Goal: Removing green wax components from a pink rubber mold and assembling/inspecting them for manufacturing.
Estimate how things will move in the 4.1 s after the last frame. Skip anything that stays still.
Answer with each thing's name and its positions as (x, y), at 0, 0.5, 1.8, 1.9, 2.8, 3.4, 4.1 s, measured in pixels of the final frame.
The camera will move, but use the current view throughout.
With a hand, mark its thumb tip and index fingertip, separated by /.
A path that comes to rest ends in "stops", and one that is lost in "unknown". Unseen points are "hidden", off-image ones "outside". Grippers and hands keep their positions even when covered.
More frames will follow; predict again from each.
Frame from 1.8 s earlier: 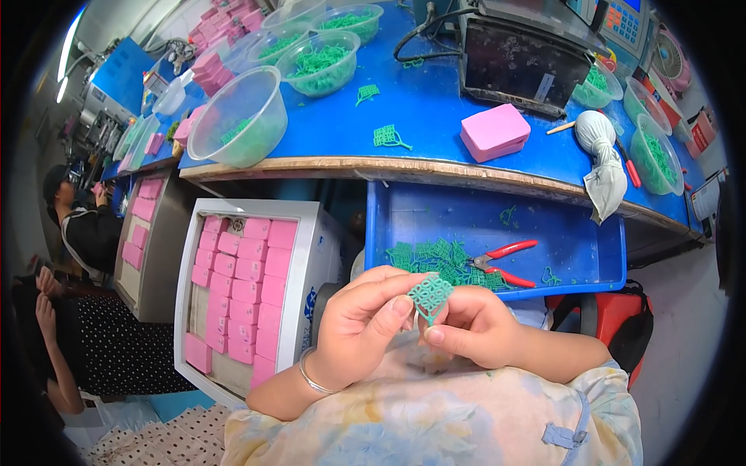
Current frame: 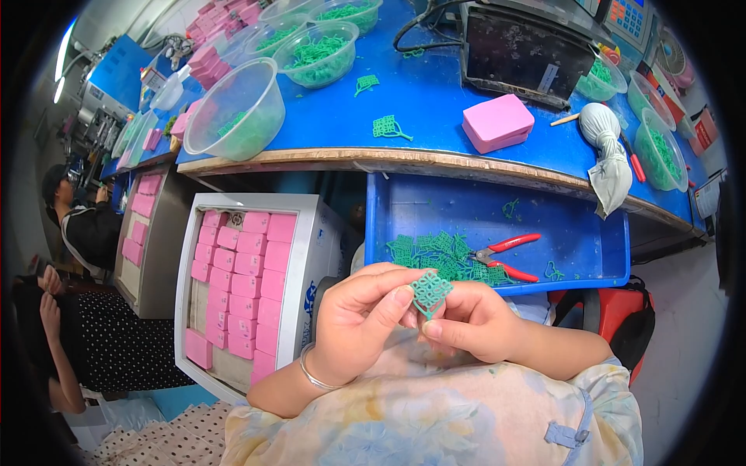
pink rubber mold: (498, 123) (498, 123) (498, 123) (498, 123) (426, 237) (433, 281) (438, 283)
left hand: (405, 294)/(427, 273) (405, 296)/(428, 277) (162, 273)/(157, 219) (92, 267)/(108, 201) (361, 252)/(426, 181) (441, 375)/(420, 273) (428, 278)/(414, 252)
right hand: (428, 332)/(429, 336) (426, 328)/(428, 334) (516, 148)/(526, 102) (514, 143)/(515, 93) (456, 302)/(478, 277) (438, 250)/(433, 232) (434, 297)/(438, 258)

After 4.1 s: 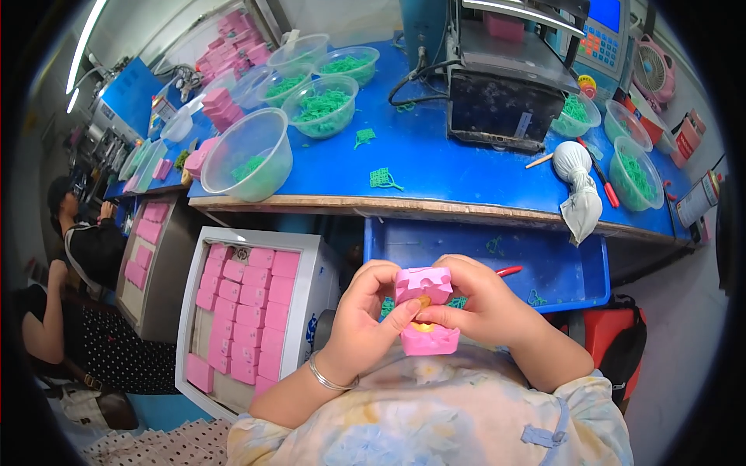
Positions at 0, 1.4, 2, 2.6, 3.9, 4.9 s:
pink rubber mold: (427, 310) (411, 280) (413, 290) (466, 260) (486, 170) (494, 298)
clear acrylic plate: (508, 54) (508, 54) (508, 54) (508, 54) (491, 231) (501, 290)
left hand: (418, 305)/(405, 283) (402, 274)/(409, 244) (428, 309)/(418, 263) (396, 204)/(380, 167) (481, 211)/(486, 110) (475, 320)/(488, 326)
right hand: (423, 321)/(426, 288) (434, 279)/(436, 254) (429, 295)/(438, 264) (493, 224)/(457, 231) (529, 259)/(485, 219) (482, 342)/(461, 308)

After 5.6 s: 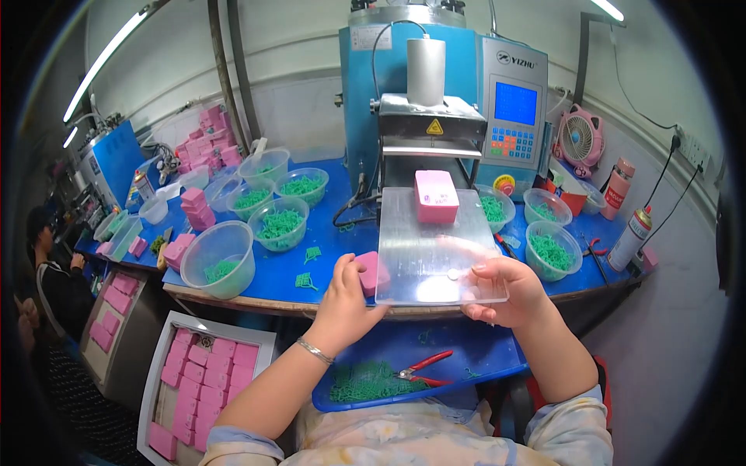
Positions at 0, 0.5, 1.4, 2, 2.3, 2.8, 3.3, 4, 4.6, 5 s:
pink rubber mold: (436, 196) (426, 158) hidden hidden hidden hidden hidden hidden hidden hidden
pink rubber mold: (371, 273) (377, 276) (380, 281) (385, 275) (374, 287) (194, 363) (204, 373) (215, 366) (212, 379) (212, 379)
clear acrylic plate: (441, 247) (426, 178) hidden hidden hidden hidden hidden hidden hidden hidden
left hand: (384, 301)/(360, 267) (391, 294)/(365, 261) (386, 294)/(365, 255) (397, 290)/(373, 258) (393, 302)/(362, 261) (234, 366)/(199, 349) (228, 377)/(197, 370) (229, 370)/(199, 361) (169, 421)/(144, 421) outside/(201, 454)
right hand: (482, 266)/(441, 248) (465, 188)/(449, 194) (458, 184)/(445, 213) (464, 181)/(462, 205) (465, 181)/(458, 204) (477, 176)/(469, 197) (274, 334)/(253, 275) (365, 294)/(376, 300) (370, 286)/(387, 292) (377, 282)/(395, 288)

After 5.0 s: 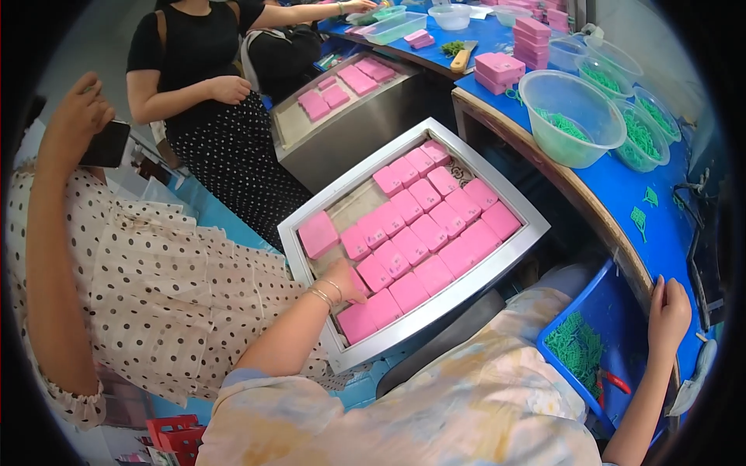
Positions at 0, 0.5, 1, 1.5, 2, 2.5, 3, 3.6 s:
left hand: (359, 297)/(345, 267) (347, 261)/(347, 254) (421, 220)/(403, 199) (414, 214)/(397, 196) stops
right hand: (664, 280)/(667, 300) (665, 278)/(669, 300) (647, 313)/(650, 316) (569, 319)/(575, 317) (621, 307)/(634, 290) (637, 301)/(661, 264) (642, 303)/(662, 265) unknown

